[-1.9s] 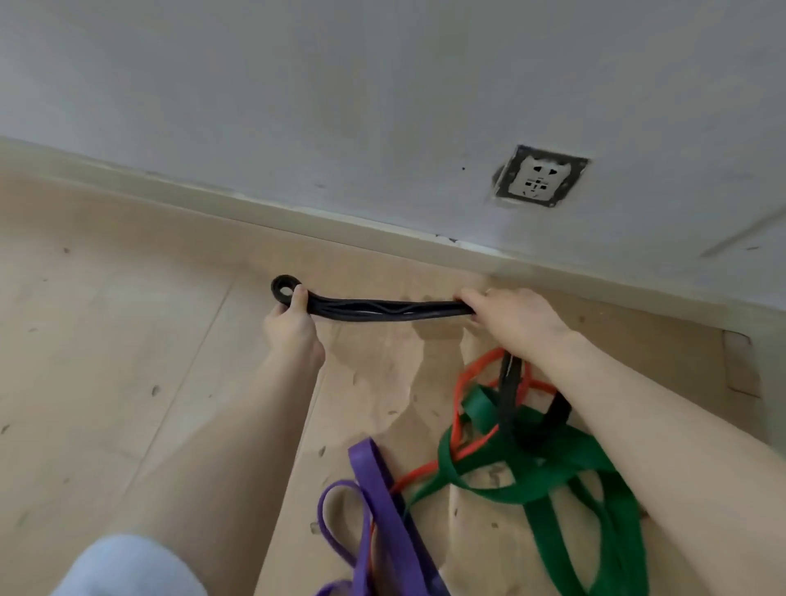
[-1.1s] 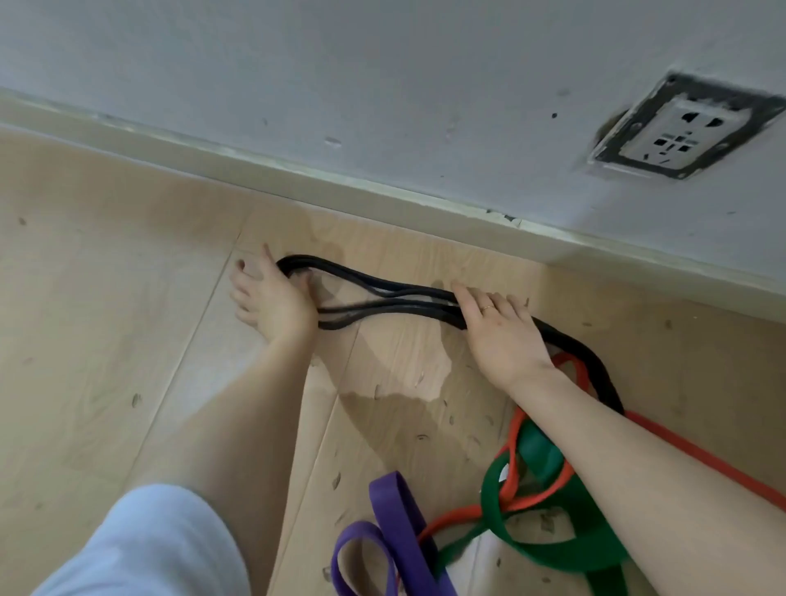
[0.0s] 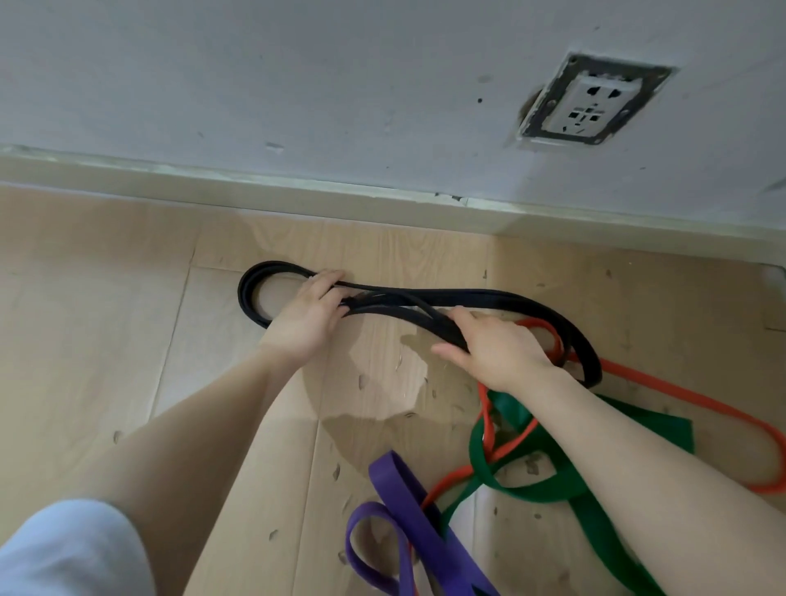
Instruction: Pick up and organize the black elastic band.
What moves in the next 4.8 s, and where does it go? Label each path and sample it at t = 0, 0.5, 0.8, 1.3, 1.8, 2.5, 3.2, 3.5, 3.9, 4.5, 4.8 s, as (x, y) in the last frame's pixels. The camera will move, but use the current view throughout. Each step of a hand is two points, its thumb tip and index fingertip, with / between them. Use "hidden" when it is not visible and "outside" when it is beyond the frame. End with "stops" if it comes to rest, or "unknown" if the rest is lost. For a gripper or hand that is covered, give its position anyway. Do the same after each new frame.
black elastic band: (411, 304) (402, 309) (410, 302) (427, 289) (423, 273) (428, 269) (434, 272) (424, 295) (403, 295) (390, 291) (355, 226)
left hand: (339, 311)/(343, 299) (332, 354)/(323, 325) (346, 317)/(361, 293) (437, 325)/(450, 289) (420, 358)/(439, 323) (421, 337)/(431, 313) (367, 320)/(377, 299) (359, 296)/(351, 283) (309, 288)/(314, 279) (291, 304)/(302, 284) (253, 233)/(261, 225)
right hand: (441, 340)/(441, 310) (463, 320)/(447, 298) (493, 334)/(493, 304) (573, 352)/(559, 327) (591, 257)/(589, 251) (515, 331)/(502, 312) (495, 336)/(494, 291) (473, 300)/(463, 262) (478, 301)/(456, 279) (478, 301)/(479, 285) (475, 257)/(468, 240)

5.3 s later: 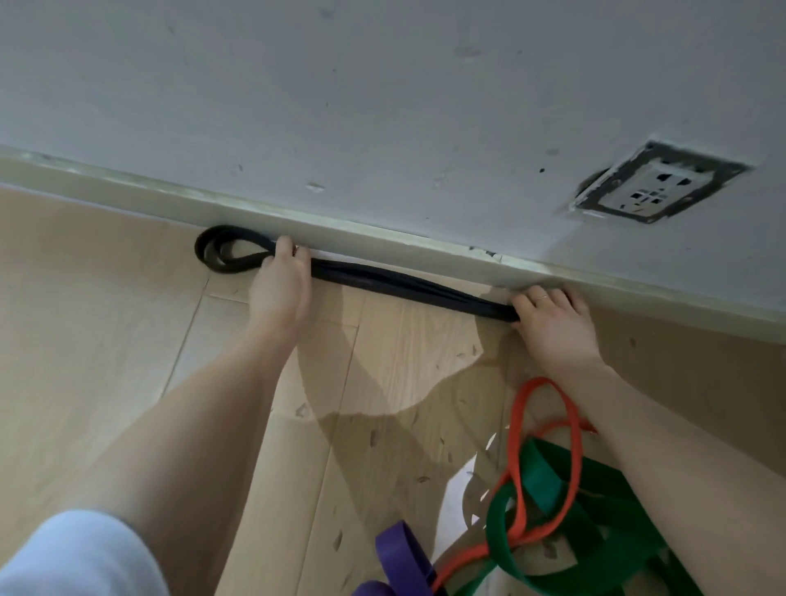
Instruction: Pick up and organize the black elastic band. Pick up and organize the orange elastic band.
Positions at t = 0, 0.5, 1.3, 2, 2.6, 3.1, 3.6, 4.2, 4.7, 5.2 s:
black elastic band: (393, 283) (400, 293) (409, 320) stops
orange elastic band: (519, 516) (519, 516) (545, 533) hidden hidden hidden hidden hidden hidden hidden
green elastic band: (583, 528) (583, 528) (583, 528) (583, 528) outside outside outside (548, 497) (494, 473) outside
purple elastic band: (403, 563) (403, 563) (403, 563) (403, 563) outside outside outside outside hidden hidden
left hand: (286, 271)/(294, 262) (302, 301)/(301, 247) (565, 481)/(540, 450) unknown
right hand: (531, 340)/(527, 317) (527, 337)/(535, 329) (567, 458)/(573, 460) unknown

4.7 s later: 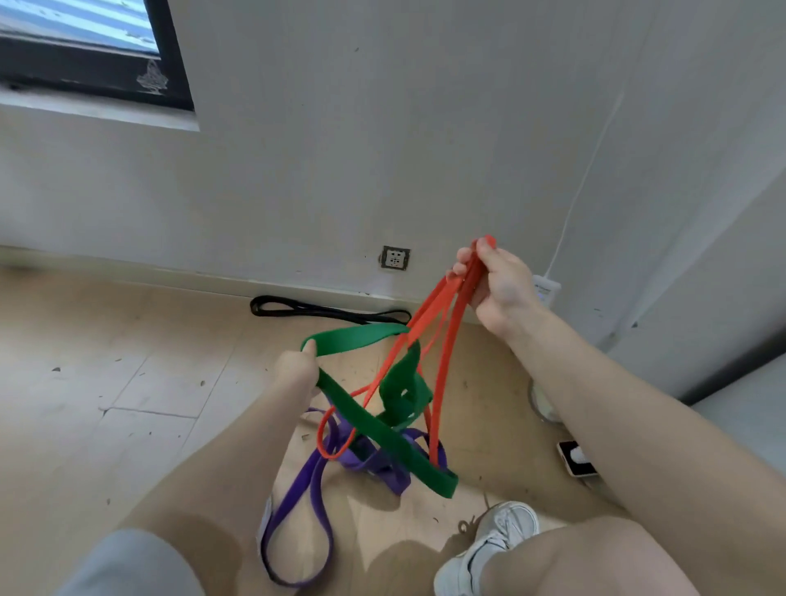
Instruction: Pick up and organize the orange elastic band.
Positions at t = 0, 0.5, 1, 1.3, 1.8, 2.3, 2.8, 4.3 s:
orange elastic band: (436, 313) (406, 292) (388, 312) (380, 334) (364, 329) (345, 345) (340, 362) (377, 314)
green elastic band: (387, 399) (371, 439) (406, 431) (392, 420) (383, 438) (419, 418) (379, 392) (375, 443)
purple elastic band: (350, 461) (357, 491) (349, 475) (362, 497) stops
left hand: (309, 341)/(313, 361) (397, 328)/(403, 309) (371, 289)/(387, 287) (358, 273)/(371, 279) (328, 285)/(336, 287) (333, 309)/(336, 319) (326, 311)/(332, 322) (345, 262)/(359, 262)
right hand: (476, 240)/(472, 246) (440, 192)/(436, 194) (407, 270)/(377, 307) (390, 371)/(392, 378) (393, 440)/(393, 414) (403, 383)/(409, 382) (467, 339)/(459, 334) (358, 369)/(347, 351)

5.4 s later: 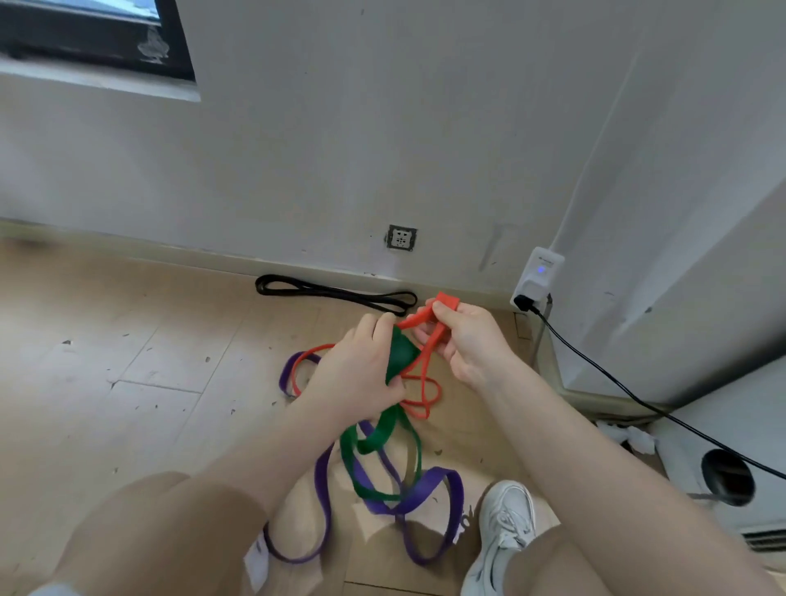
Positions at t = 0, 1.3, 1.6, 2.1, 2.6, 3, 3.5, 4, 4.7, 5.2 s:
orange elastic band: (430, 342) (439, 355) (425, 346) (406, 373) (419, 382) (392, 413) (388, 404) (406, 373) (438, 419) (427, 411)
green elastic band: (387, 412) (387, 392) (393, 409) (354, 427) (369, 389) (360, 366) (355, 366) (358, 367) (401, 378) (348, 356)
left hand: (405, 366)/(399, 313) (359, 367)/(377, 322) (419, 359)/(403, 336) (380, 379)/(346, 374) (374, 347)/(371, 320) (351, 305)/(353, 297) (335, 288)/(330, 280) (328, 355)/(339, 329) (408, 283)/(416, 268) (329, 352)/(312, 315)
right hand: (433, 304)/(424, 304) (444, 322)/(435, 317) (417, 328)/(407, 324) (406, 350)/(389, 349) (411, 336)/(406, 317) (402, 366)/(383, 358) (386, 366)/(386, 367) (434, 335)/(434, 334) (420, 379)/(415, 344) (442, 306)/(437, 314)

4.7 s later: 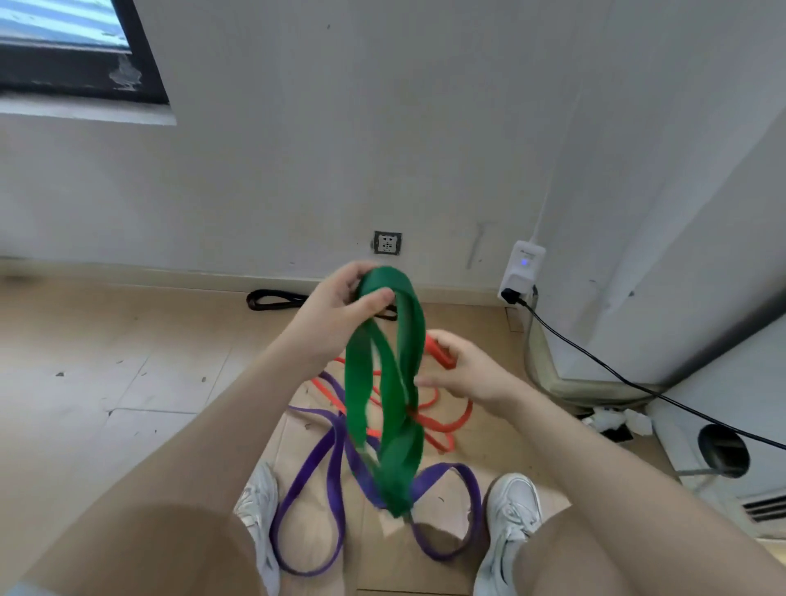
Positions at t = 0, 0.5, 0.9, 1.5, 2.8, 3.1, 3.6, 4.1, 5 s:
orange elastic band: (432, 418) (421, 411) (424, 392) (422, 384) (415, 395) (394, 395) (407, 388) (428, 382) (413, 361)
green elastic band: (391, 381) (340, 364) (351, 430) (376, 432) (370, 436) (369, 422) (363, 429) (321, 502) (320, 481)
left hand: (391, 288)/(397, 273) (321, 362)/(303, 326) (377, 328)/(375, 319) (369, 327)/(373, 304) (348, 282)/(349, 281) (350, 284)/(359, 285) (397, 351)/(399, 338) (345, 431)/(332, 419) (398, 272)/(406, 272)
right hand: (412, 381)/(404, 347) (428, 307)/(424, 315) (425, 337)/(414, 314) (453, 337)/(440, 340) (403, 358)/(400, 343) (381, 365)/(375, 346) (397, 335)/(392, 329) (455, 284)/(446, 271) (410, 284)/(413, 256)

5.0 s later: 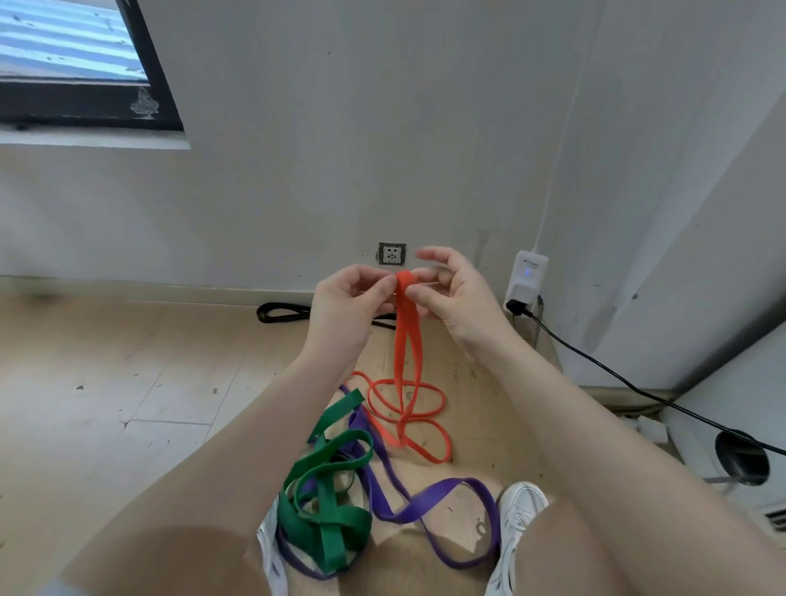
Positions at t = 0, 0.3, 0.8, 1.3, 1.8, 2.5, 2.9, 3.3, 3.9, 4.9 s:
orange elastic band: (408, 362) (388, 343) (384, 338) (390, 278) (403, 200) (424, 215) (411, 220) (417, 223) (393, 340) (414, 280)
left hand: (392, 277)/(399, 276) (386, 305)/(393, 289) (391, 314)/(399, 303) (387, 185)/(404, 187) outside outside outside outside (385, 257)/(422, 293) (373, 183)/(376, 196)
right hand: (404, 289)/(406, 261) (402, 272)/(391, 255) (396, 246)/(385, 236) (381, 306)/(375, 290) (412, 160)/(372, 168) (416, 173)/(397, 153) (394, 185)/(384, 167) (399, 186)/(395, 157) (404, 236)/(399, 242) (408, 289)/(398, 270)

